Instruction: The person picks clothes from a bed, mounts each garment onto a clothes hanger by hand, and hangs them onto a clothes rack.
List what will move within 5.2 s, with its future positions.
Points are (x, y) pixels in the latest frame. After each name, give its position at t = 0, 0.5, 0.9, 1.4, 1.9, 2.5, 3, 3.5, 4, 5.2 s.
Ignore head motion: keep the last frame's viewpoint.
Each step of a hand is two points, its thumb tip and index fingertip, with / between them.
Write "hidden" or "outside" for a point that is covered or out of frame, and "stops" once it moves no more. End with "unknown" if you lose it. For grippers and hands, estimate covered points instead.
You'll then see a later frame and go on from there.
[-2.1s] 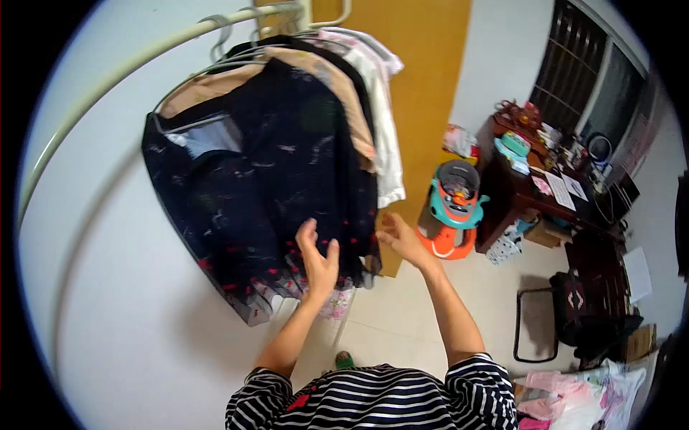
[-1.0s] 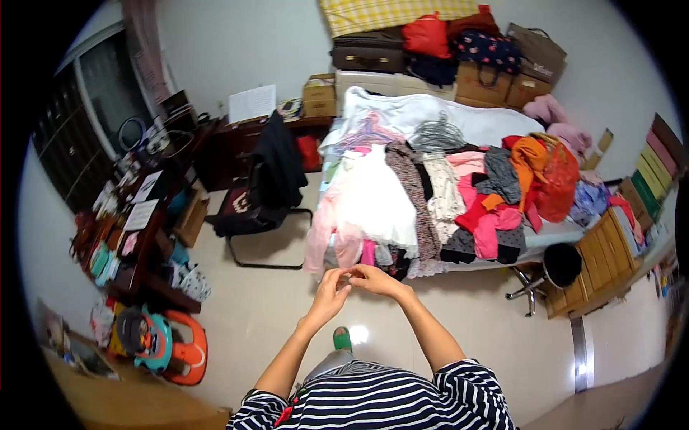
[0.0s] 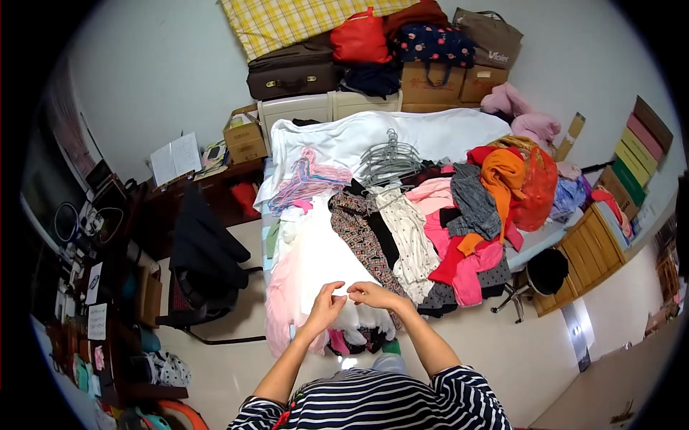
patterned short-sleeved dress: (361, 236) (361, 236) (351, 240) (350, 242) (334, 245) (325, 321) (305, 360) (289, 357) (286, 342) (272, 412)
grey clothes hanger: (379, 197) (379, 197) (384, 197) (383, 199) (377, 204) (309, 241) (294, 282) (208, 256) (196, 190) (183, 323)
left hand: (344, 298)/(342, 284) (354, 244)/(346, 236) (359, 229)/(343, 221) (353, 227)/(345, 229) (315, 230)/(326, 224) (278, 309)/(280, 297) (319, 381)/(319, 368) (345, 417)/(343, 418) (338, 381)/(306, 368) outside
right hand: (350, 297)/(348, 293) (367, 233)/(363, 233) (376, 214)/(376, 211) (377, 209)/(374, 212) (373, 230)/(376, 231) (341, 252)/(331, 249) (319, 315)/(311, 318) (258, 316)/(249, 329) (243, 329)/(221, 325) (281, 365)/(272, 370)

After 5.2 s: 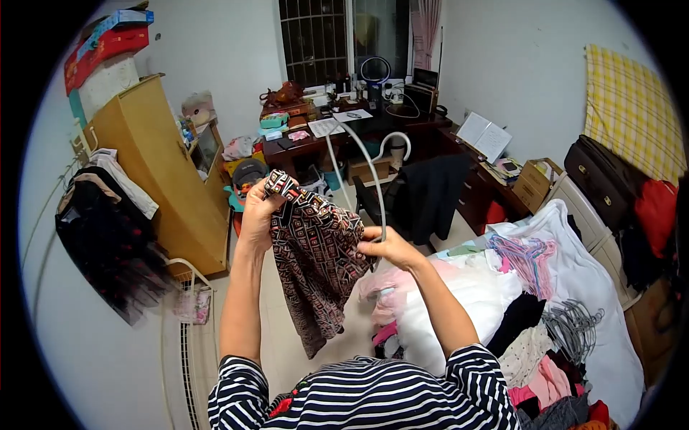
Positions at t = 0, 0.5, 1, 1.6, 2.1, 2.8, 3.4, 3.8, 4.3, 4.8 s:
patterned short-sleeved dress: (314, 253) (304, 264) (314, 259) (340, 265) (339, 242) (334, 247) (310, 252) (299, 248) (293, 244) (297, 247)
grey clothes hanger: (366, 172) (348, 183) (389, 148) (405, 158) (414, 162) (436, 131) (377, 102) (325, 127) (315, 123) (312, 134)
left hand: (290, 192)/(292, 184) (258, 195)/(264, 192) (267, 198)/(276, 201) (296, 237)/(291, 231) (365, 284)/(325, 256) (327, 276)/(319, 255) (222, 199)/(223, 196) (217, 192)/(216, 193) (215, 193)/(217, 200) (247, 216)/(240, 193)
right hand: (358, 248)/(351, 245) (339, 243)/(326, 228) (336, 224)/(326, 215) (353, 189)/(348, 183) (336, 187)/(341, 192) (338, 192)/(352, 202) (372, 171)/(376, 176) (361, 176)/(367, 182) (347, 178)/(355, 186) (340, 184)/(358, 189)

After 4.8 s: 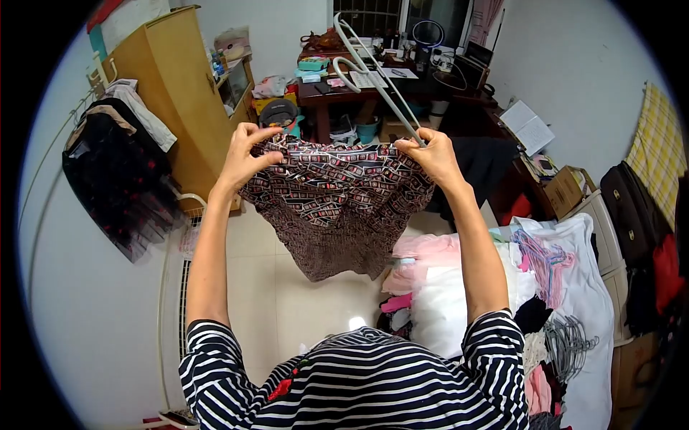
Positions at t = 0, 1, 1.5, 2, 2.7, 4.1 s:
patterned short-sleeved dress: (336, 204) (348, 213) (355, 214) (355, 220) (353, 236) (339, 236)
grey clothes hanger: (377, 80) (383, 89) (386, 82) (396, 91) (396, 131) (403, 199)
left hand: (281, 160)/(277, 132) (265, 132)/(267, 128) (291, 147)/(275, 145) (272, 164)/(272, 156) (304, 166)/(316, 164) (313, 172)/(318, 164)
right hand: (398, 142)/(416, 151) (403, 152)/(411, 161) (403, 147)/(410, 157) (413, 153)/(425, 164) (411, 184)/(422, 191) (437, 250)/(415, 200)

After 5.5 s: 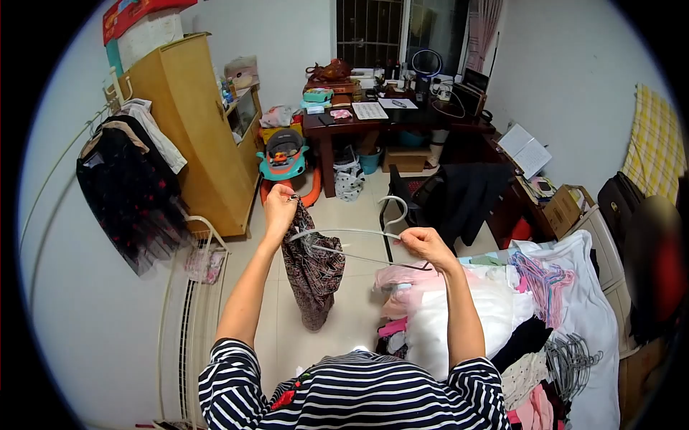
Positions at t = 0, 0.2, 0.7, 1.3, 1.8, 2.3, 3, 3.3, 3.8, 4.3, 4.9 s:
patterned short-sleeved dress: (312, 269) (314, 262) (320, 267) (368, 282) (348, 271) (342, 270) (363, 240) (367, 238) (372, 214) (360, 177) (339, 176)
grey clothes hanger: (368, 238) (368, 229) (371, 221) (391, 226) (367, 190) (329, 204) (349, 151) (366, 153) (403, 92) (359, 30) (304, 26)
left hand: (294, 196)/(292, 194) (299, 195)/(296, 191) (298, 192)/(296, 186) (376, 224)/(365, 215) (342, 187)/(341, 183) (304, 203)/(302, 198) (320, 152)/(323, 151) (340, 154)/(340, 145) (301, 112)/(290, 119) (248, 59)/(262, 71) (211, 64)/(225, 72)
right hand: (402, 237)/(398, 246) (395, 231)/(390, 237) (399, 231)/(395, 232) (421, 233)/(421, 234) (384, 275)/(385, 263) (420, 248)/(428, 243) (438, 170)/(453, 177) (423, 165)/(437, 169) (471, 112)/(471, 121) (428, 199)/(439, 174) (406, 228)/(409, 236)

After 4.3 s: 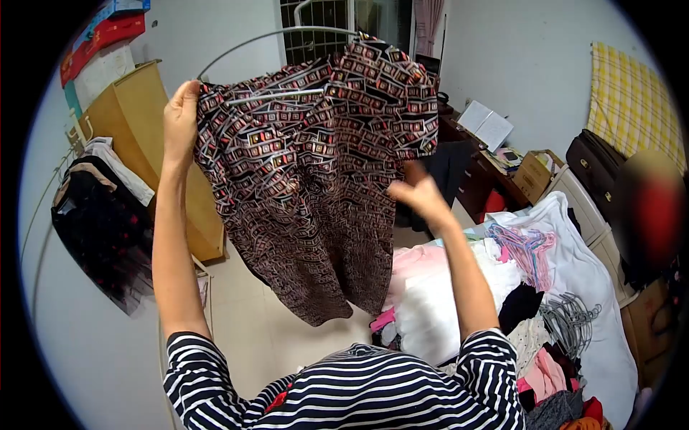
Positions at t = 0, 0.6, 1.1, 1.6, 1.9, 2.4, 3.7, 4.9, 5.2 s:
patterned short-sleeved dress: (318, 177) (299, 180) (285, 184) (280, 182) (288, 176) (289, 176) (267, 174) (268, 148) (272, 155)
grey clothes hanger: (296, 35) (245, 40) (234, 44) (243, 40) (250, 34) (259, 34) (224, 67) (209, 72) (192, 90)
left hand: (194, 82)/(209, 91) (162, 93)/(176, 98) (163, 88)/(177, 99) (166, 78)/(183, 88) (162, 83)/(178, 92) (165, 80)/(179, 89) (145, 99)/(154, 119) (140, 131)/(144, 144) (140, 141)/(136, 144)
right hand: (389, 187)/(397, 161) (375, 220)/(380, 227) (382, 213)/(388, 206) (280, 284)/(258, 271) (294, 287)/(289, 280) (353, 204)/(366, 187) (349, 96)/(343, 96) (275, 61)/(272, 67) (262, 67)/(260, 74)

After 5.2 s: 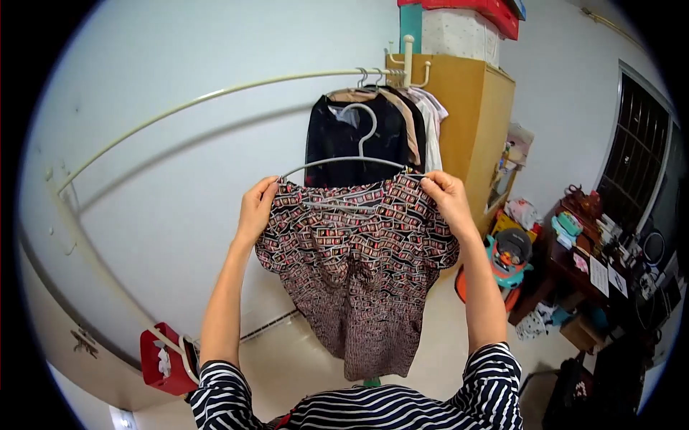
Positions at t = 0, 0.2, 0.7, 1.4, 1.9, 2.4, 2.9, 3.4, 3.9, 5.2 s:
patterned short-sleeved dress: (358, 263) (363, 266) (360, 270) (358, 286) (354, 276) (357, 267) (352, 263) (346, 262) (352, 270) (350, 267)
grey clothes hanger: (355, 164) (354, 162) (351, 156) (360, 156) stops
left hand: (276, 184)/(282, 181) (275, 186)/(278, 179) (252, 214)/(240, 202) (270, 280)/(269, 271) (303, 304)/(292, 290) (315, 313)/(312, 314) (329, 326)/(326, 327) (344, 358)/(336, 356) (346, 364)/(337, 360) (339, 383)/(332, 387)
right hand: (422, 180)/(420, 185) (421, 181)/(419, 185) (422, 176)/(418, 181) (432, 184)/(427, 191) (437, 209)/(440, 199) (404, 304)/(413, 295) (337, 341)/(341, 345) (347, 347)/(348, 343) (346, 361)/(346, 354) (333, 337)/(330, 335)

